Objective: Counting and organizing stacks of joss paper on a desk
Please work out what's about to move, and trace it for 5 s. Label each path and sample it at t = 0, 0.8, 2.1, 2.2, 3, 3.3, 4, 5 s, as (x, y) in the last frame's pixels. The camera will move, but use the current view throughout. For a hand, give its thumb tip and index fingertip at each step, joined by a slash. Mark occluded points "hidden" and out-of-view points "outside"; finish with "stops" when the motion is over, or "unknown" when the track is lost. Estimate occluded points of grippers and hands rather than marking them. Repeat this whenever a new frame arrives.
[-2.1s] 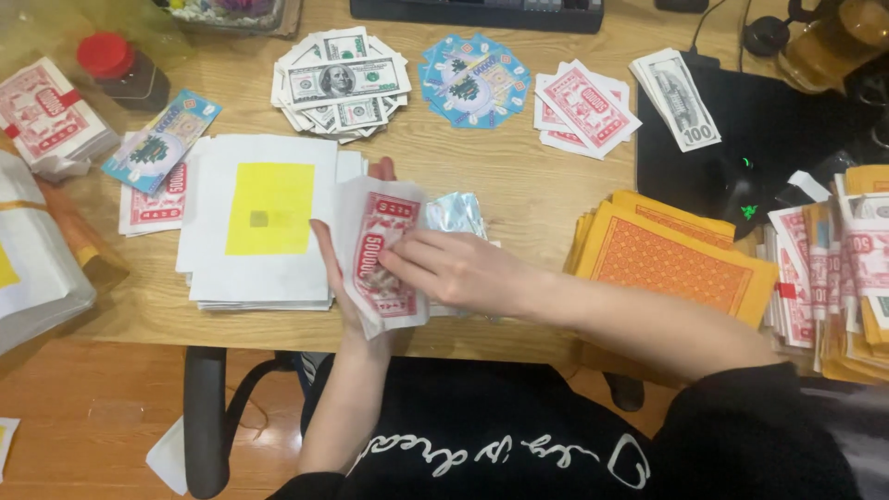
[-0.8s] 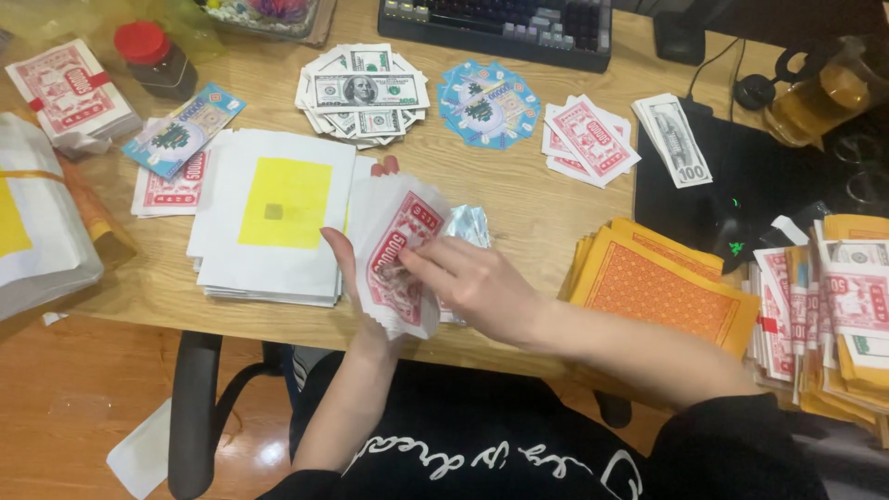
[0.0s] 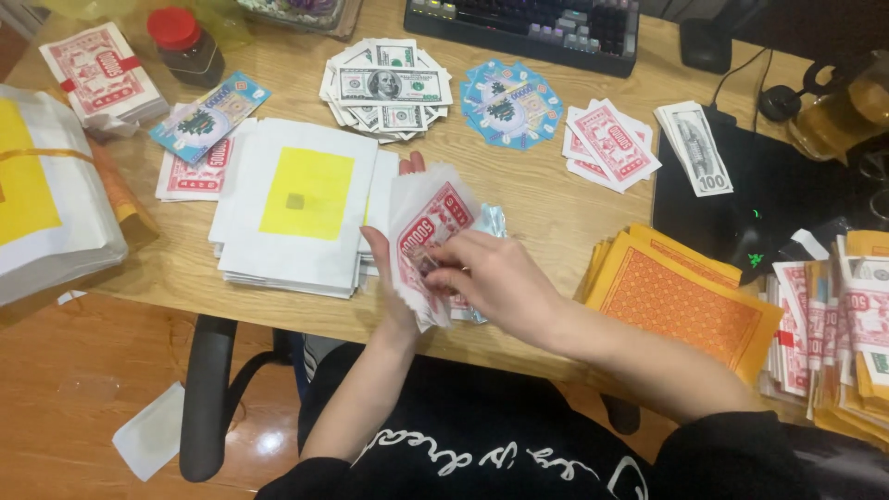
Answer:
loose stack of red joss notes: (431, 246) (428, 254) (452, 224) (430, 192) (531, 229) (540, 254) (527, 241) (576, 238)
red lighter: (429, 262) (432, 269) (492, 256) (498, 267) hidden hidden hidden hidden
left hand: (355, 216)/(419, 164) (348, 227)/(409, 159) (438, 241)/(440, 208) (411, 222)/(399, 194) (504, 242)/(485, 217) (506, 255)/(499, 243) (493, 247)/(486, 237) (519, 203)/(525, 198)
right hand: (429, 277)/(435, 260) (435, 283)/(436, 255) (487, 261)/(486, 244) (494, 277)/(489, 257) (544, 230)/(549, 193) (666, 166)/(625, 150) (646, 186)/(574, 161) (566, 254)/(567, 224)

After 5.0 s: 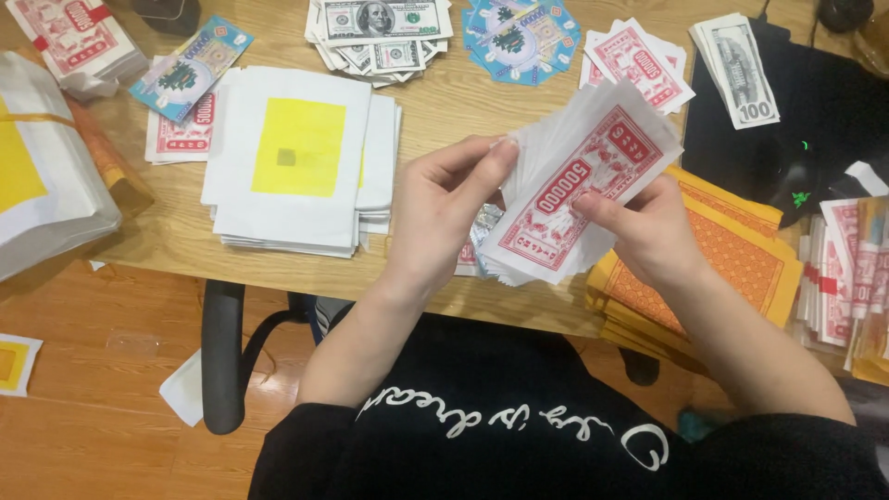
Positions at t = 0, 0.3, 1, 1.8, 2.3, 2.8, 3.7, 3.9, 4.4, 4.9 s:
loose stack of red joss notes: (583, 187) (580, 190) (577, 193) (561, 228) (544, 246) (425, 161) (545, 154) (544, 166) (546, 171) (548, 180)
small batch of red joss notes: hidden hidden hidden hidden hidden (693, 40) (638, 80) stops
left hand: (512, 150)/(521, 144) (506, 160)/(510, 145) (519, 172)/(509, 139) (532, 247)/(529, 220) (532, 238)/(527, 225) (418, 168)/(407, 164) (509, 153)/(503, 138) (492, 147)/(494, 135) (497, 161)/(499, 141) (500, 164)/(504, 146)
right hand: (575, 206)/(576, 172) (579, 207)/(580, 174) (572, 218)/(571, 185) (700, 205)/(623, 122) (549, 210)/(528, 163) (744, 23)/(752, 7) (539, 157)/(546, 151) (538, 168)/(540, 153) (548, 170)/(539, 152) (553, 178)/(537, 160)

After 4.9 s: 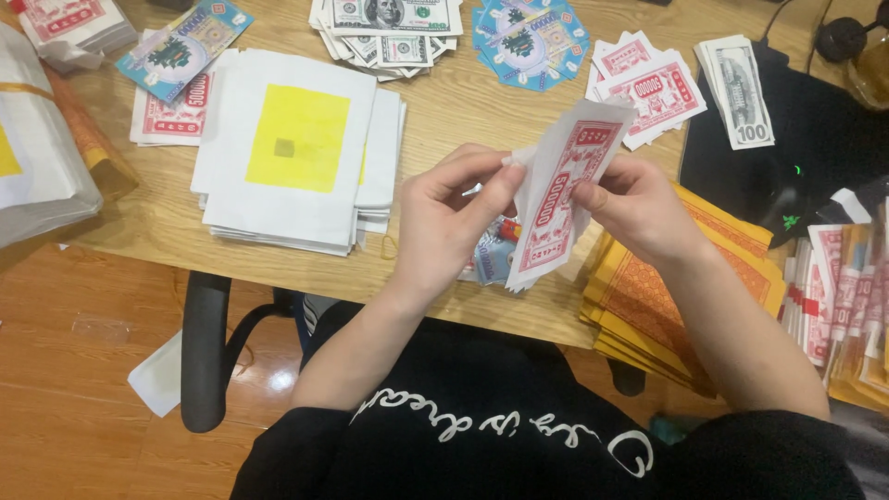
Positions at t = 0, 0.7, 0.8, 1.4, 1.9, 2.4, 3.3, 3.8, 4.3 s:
left hand: (519, 173)/(523, 155) (530, 178)/(531, 171) (530, 181)/(530, 173) (536, 190)/(537, 163) (526, 172)/(535, 161) (527, 180)/(537, 160) (534, 182)/(522, 143) (522, 177)/(477, 118) (524, 175)/(525, 151)

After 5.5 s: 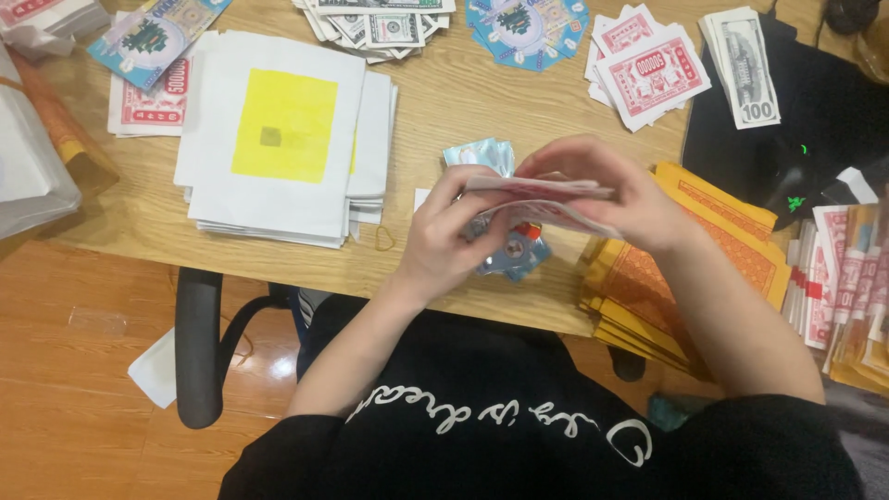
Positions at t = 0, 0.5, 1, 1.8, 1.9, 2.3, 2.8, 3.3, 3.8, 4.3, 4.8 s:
loose stack of red joss notes: (542, 201) (518, 217) (437, 148) (509, 146) (524, 157) (530, 172) (527, 173) (520, 180) (540, 176) (540, 185) (524, 174)
small batch of red joss notes: hidden hidden (535, 124) (655, 70) stops
left hand: (508, 206)/(514, 196) (502, 221)/(506, 210) (425, 171)/(430, 169) (497, 167)/(492, 158) (514, 174)/(504, 167) (477, 154)/(489, 153) (470, 166)/(464, 138) (469, 158)/(463, 139) (505, 194)/(490, 179) (540, 234)/(528, 200) (473, 200)/(440, 146)
right hand: (569, 203)/(535, 158) (528, 190)/(519, 165) (562, 135)/(560, 124) (605, 117)/(586, 108) (544, 155)/(536, 140) (531, 173)/(525, 159) (547, 172)/(540, 160) (528, 182)/(525, 163) (532, 192)/(523, 187) (542, 177)/(533, 185) (543, 180)/(537, 165)

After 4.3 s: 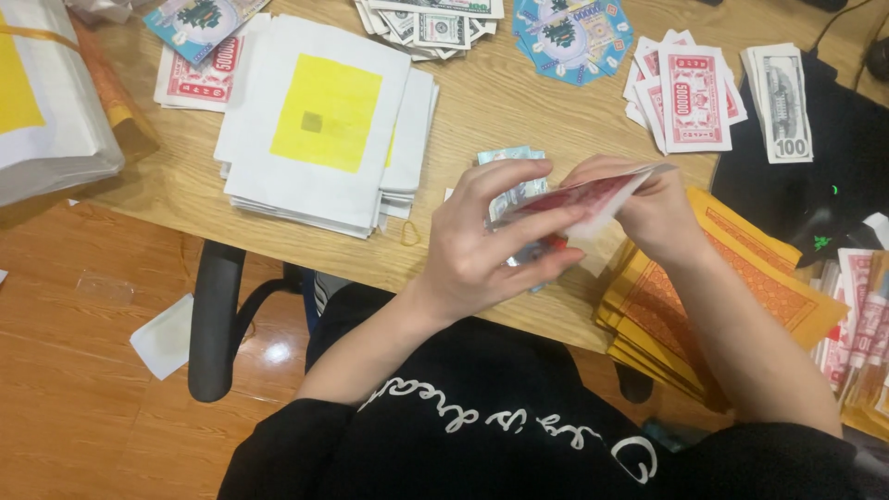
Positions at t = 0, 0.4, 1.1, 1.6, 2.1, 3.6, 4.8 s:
loose stack of red joss notes: (583, 197) (566, 184) (598, 167) (569, 144) (610, 73) (515, 58) (692, 91)
red 500000 joss note: (199, 76) (199, 76) (226, 66) (234, 39) (519, 77) (514, 58) (692, 91)
thin stack of blue joss notes: (201, 21) (201, 21) (213, 27) (225, 25) (240, 21) stops
left hand: (583, 245)/(579, 210) (520, 205)/(496, 149) (156, 69)/(168, 49) (169, 38)/(185, 41) (458, 120)/(447, 124) (488, 71)/(477, 55) (485, 239)/(484, 227)
right hand: (581, 190)/(570, 197) (578, 194)/(573, 178) (603, 176)/(601, 170) (575, 156)/(573, 145) (592, 91)/(572, 96) (557, 90)/(551, 74) (601, 151)/(598, 145)

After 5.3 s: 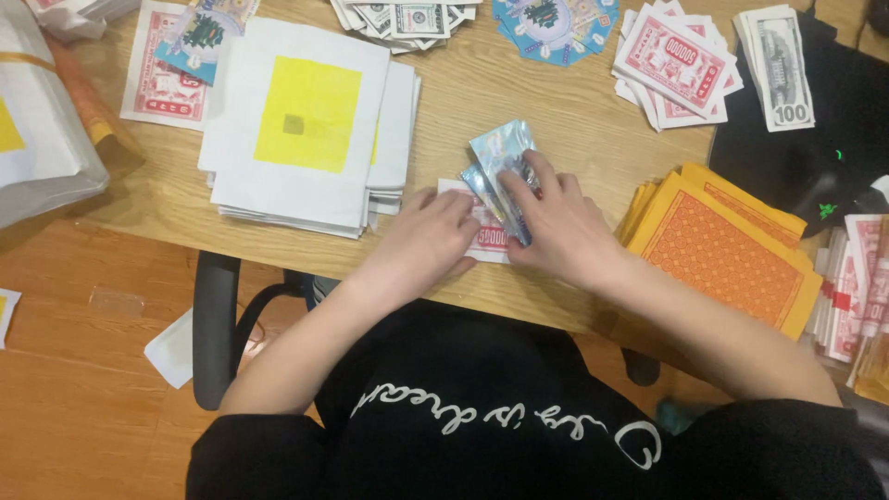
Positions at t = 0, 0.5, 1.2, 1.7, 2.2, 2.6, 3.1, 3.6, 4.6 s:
red lighter: (536, 192) (540, 167) (590, 184) (589, 191) (510, 201) (617, 138) (646, 113) (519, 139) (465, 186)
red joss note bundle with red band: (482, 226) (493, 235) (486, 175) (506, 182) (485, 202) (468, 204) (457, 197) (454, 219) (465, 180)
blue joss notes in plastic wrap: (506, 174) (515, 167) (571, 192) stops
left hand: (469, 255)/(472, 226) (465, 244)/(469, 246) (472, 208)/(466, 165) (470, 186)/(461, 174) (476, 169)/(524, 152) (447, 178)/(454, 147) (356, 154)/(468, 121) (411, 157)/(483, 126) (408, 108)/(488, 96)
right hand: (516, 248)/(503, 177) (531, 235)/(518, 164) (562, 207)/(554, 184) (544, 199)/(558, 197) (484, 219)/(476, 201) (631, 124)/(575, 93) (663, 95)/(610, 67) (519, 159)/(498, 124) (460, 193)/(468, 158)

